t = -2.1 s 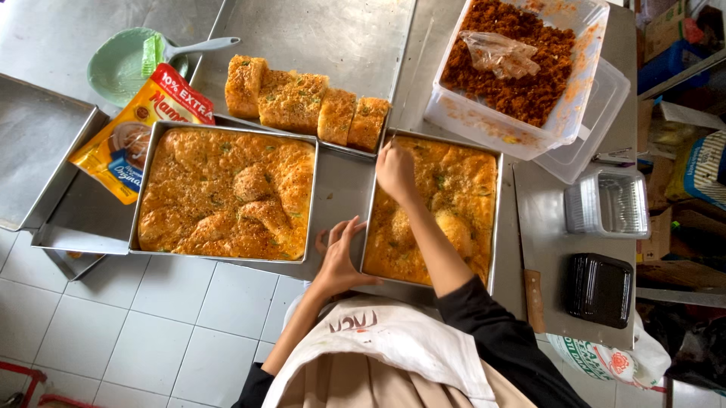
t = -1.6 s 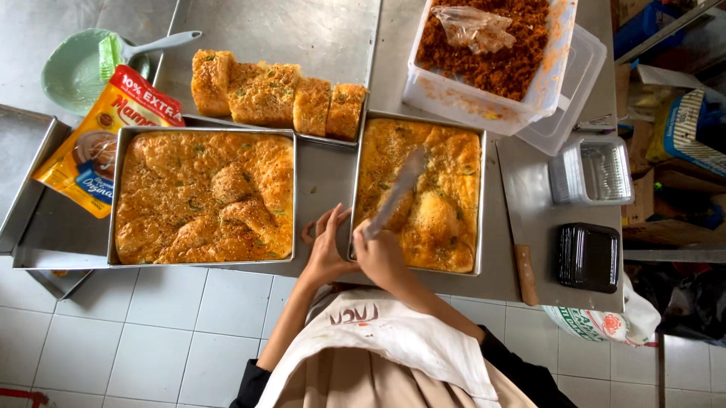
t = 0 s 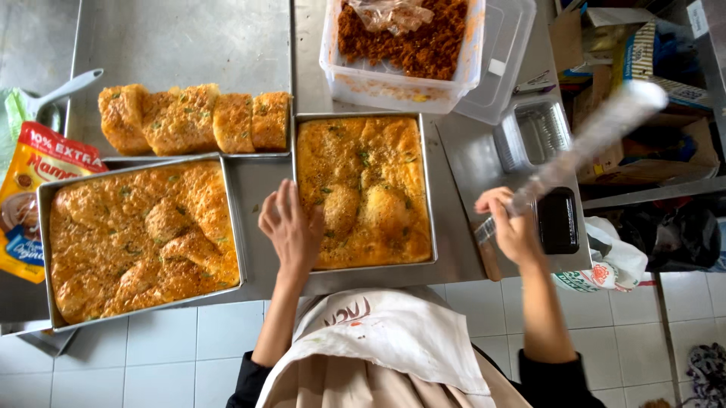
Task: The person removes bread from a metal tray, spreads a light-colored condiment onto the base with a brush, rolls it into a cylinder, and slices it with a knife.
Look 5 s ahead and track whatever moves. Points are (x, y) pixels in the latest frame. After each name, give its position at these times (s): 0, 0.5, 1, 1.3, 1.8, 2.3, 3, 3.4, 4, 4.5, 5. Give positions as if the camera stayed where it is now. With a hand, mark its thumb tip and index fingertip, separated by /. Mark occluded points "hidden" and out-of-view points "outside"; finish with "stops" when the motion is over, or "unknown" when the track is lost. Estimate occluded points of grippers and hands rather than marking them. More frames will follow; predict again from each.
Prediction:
square metal baking tray: (364, 190) (364, 190) (387, 173) (389, 159) (381, 151) (382, 148) (357, 158) (320, 175) (332, 167) (419, 137) (356, 204)
square slab of bread: (363, 192) (363, 192) (382, 173) (376, 159) (356, 163) (351, 164) (343, 188) (314, 211) (288, 219) (289, 226) (48, 275)
long metal palette knife: (573, 159) (418, 171) (408, 157) (346, 180) (325, 144) (308, 146) (273, 165) (240, 194) (250, 179) (378, 102) (373, 288)
left hand: (317, 206)/(292, 185) (414, 287)/(427, 259) (438, 297)/(451, 257) (440, 289)/(424, 261) (441, 268)/(433, 230) (439, 267)/(421, 251) (294, 181)/(283, 157) (294, 172)/(270, 144) (268, 201)/(289, 183) (243, 221)/(265, 203) (134, 230)/(158, 201)
right hand: (484, 199)/(475, 204) (426, 217)/(432, 223) (447, 205)/(456, 214) (435, 200)/(447, 199) (403, 174)/(422, 151) (381, 174)/(398, 147) (355, 187)/(374, 165) (316, 211)/(343, 174) (326, 202)/(354, 174) (448, 135)/(456, 104) (432, 261)/(412, 204)

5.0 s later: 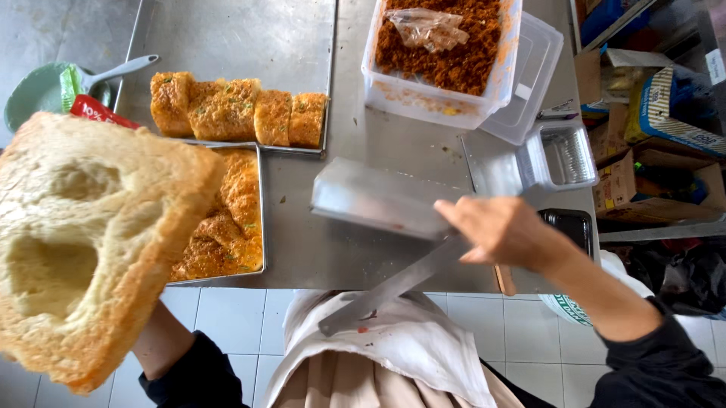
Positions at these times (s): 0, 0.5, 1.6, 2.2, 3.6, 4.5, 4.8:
square metal baking tray: (386, 202) (383, 221) (409, 178) hidden hidden hidden hidden
square slab of bread: (91, 244) (189, 226) (397, 230) (394, 225) (390, 216) (364, 217) (364, 217)
long metal palette knife: (397, 283) (367, 314) hidden hidden hidden hidden hidden
yellow and red mayonnaise pouch: (96, 113) (96, 113) (96, 113) (96, 113) (96, 113) (60, 155) (14, 132)
left hand: (178, 206)/(201, 183) (188, 192)/(211, 171) (400, 219)/(417, 213) (389, 297)/(398, 293) (303, 270)/(303, 266) (34, 194)/(28, 204) outside
right hand: (456, 262)/(442, 204) (406, 289)/(394, 274) (481, 239)/(469, 233) (473, 211)/(464, 196) (468, 214)/(463, 205) (491, 196)/(494, 186) (496, 191)/(496, 180)

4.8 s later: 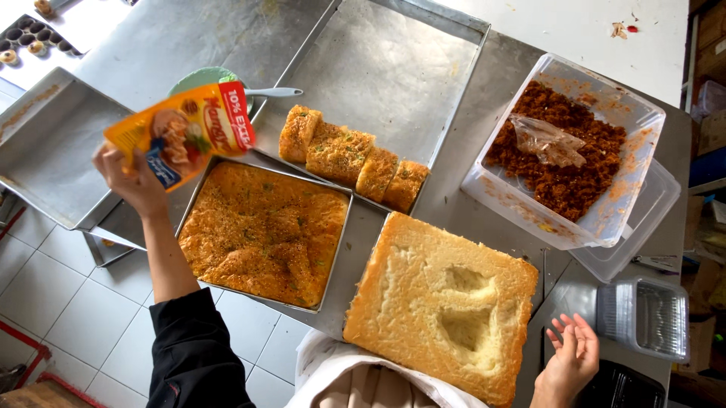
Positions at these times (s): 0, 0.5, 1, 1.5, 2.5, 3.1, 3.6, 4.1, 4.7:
yellow and red mayonnaise pouch: (184, 134) (274, 103) (560, 323) (507, 319) (548, 358) (529, 358) (534, 367) (541, 333) (561, 360)
left hand: (133, 149)/(127, 155) (201, 172)/(194, 189) (469, 328)/(458, 334) outside/(503, 373) (514, 404)/(522, 372) (504, 364)/(502, 327) (506, 349)/(502, 320) (518, 373)/(517, 349) (533, 391)/(533, 362)
right hand: (571, 328)/(574, 316) (505, 298)/(507, 280) (482, 334)/(511, 299) (572, 331)/(600, 300) (569, 393)/(566, 349) (559, 356)/(543, 342) (546, 357)/(537, 336) (555, 382)/(550, 346) (571, 387)/(569, 350)

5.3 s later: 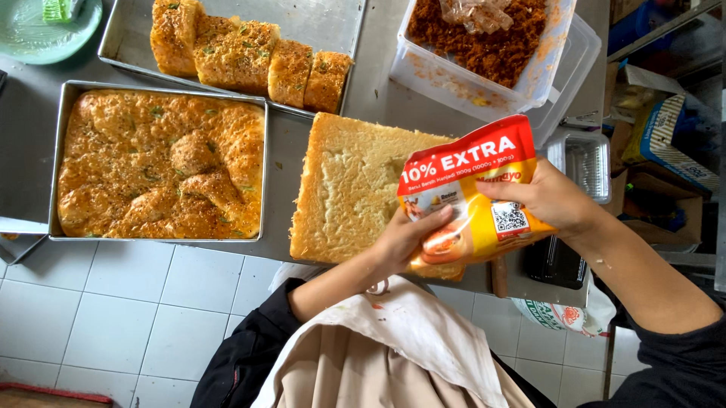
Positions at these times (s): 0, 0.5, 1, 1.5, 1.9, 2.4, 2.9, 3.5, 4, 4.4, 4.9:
yellow and red mayonnaise pouch: (474, 195) (474, 207) (458, 200) (450, 196) (449, 195) (451, 196) (454, 199) (465, 201) (491, 219) (512, 231) (496, 214)
left hand: (446, 210)/(453, 200) (459, 220)/(463, 208) (443, 203)/(454, 201) (424, 190)/(446, 194) (428, 194)/(446, 196) (422, 193)/(445, 199) (412, 193)/(440, 202) (413, 189)/(450, 195) (430, 196)/(473, 212) (474, 221)/(482, 217) (502, 215)/(483, 196)
right hand: (483, 189)/(474, 178) (502, 204)/(490, 180) (465, 198)/(456, 188) (438, 184)/(454, 188) (425, 180)/(435, 183) (428, 173)/(432, 176) (421, 181)/(422, 180) (452, 137)/(433, 114) (527, 211)/(528, 200) (540, 234)/(547, 226) (514, 218)/(522, 212)

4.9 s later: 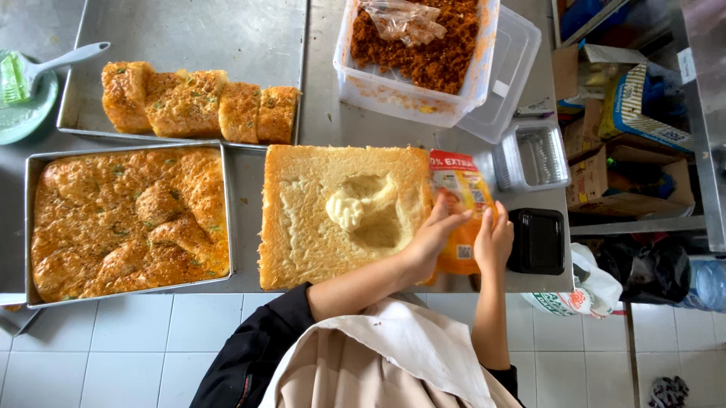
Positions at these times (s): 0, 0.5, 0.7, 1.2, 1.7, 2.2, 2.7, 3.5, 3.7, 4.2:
yellow and red mayonnaise pouch: (459, 212) (444, 197) stops
green silicone brush with grey handle: (50, 66) (50, 66) (50, 66) (39, 69) (207, 63) (393, 163) (359, 187) (301, 153) (282, 144) (270, 150)
left hand: (467, 212)/(449, 195) (102, 128)/(86, 115) (94, 89)/(66, 62) (69, 82)/(64, 55) (223, 80)/(223, 35) (310, 273)/(268, 194) (302, 286)/(226, 250) (301, 282)/(227, 246) stops
right hand: (488, 211)/(497, 204) (458, 189)/(479, 169) (426, 168)/(444, 144) (466, 203)/(484, 189) (313, 172)/(331, 131) (391, 166)/(391, 154) (365, 175)/(370, 168) (302, 148)/(302, 148) (281, 142)/(281, 136) (267, 154)/(265, 150)

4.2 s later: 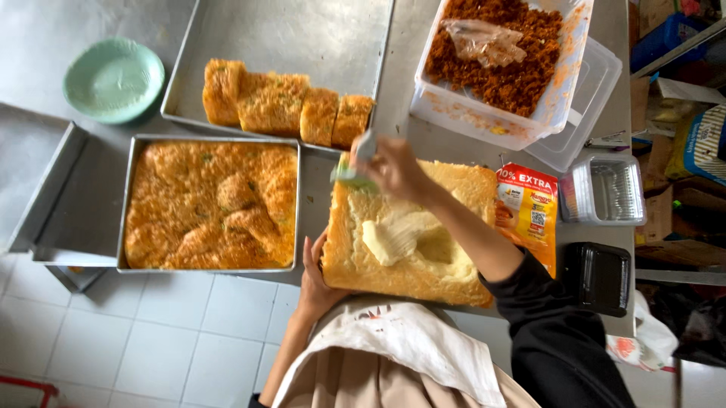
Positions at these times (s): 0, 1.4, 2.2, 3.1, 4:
green silicone brush with grey handle: (361, 161) (380, 237) (361, 276) (495, 308) (463, 230)
right hand: (354, 164)/(354, 160) (383, 233)/(388, 230) (369, 265)/(381, 267) (512, 302)/(536, 307) (469, 211)/(479, 204)

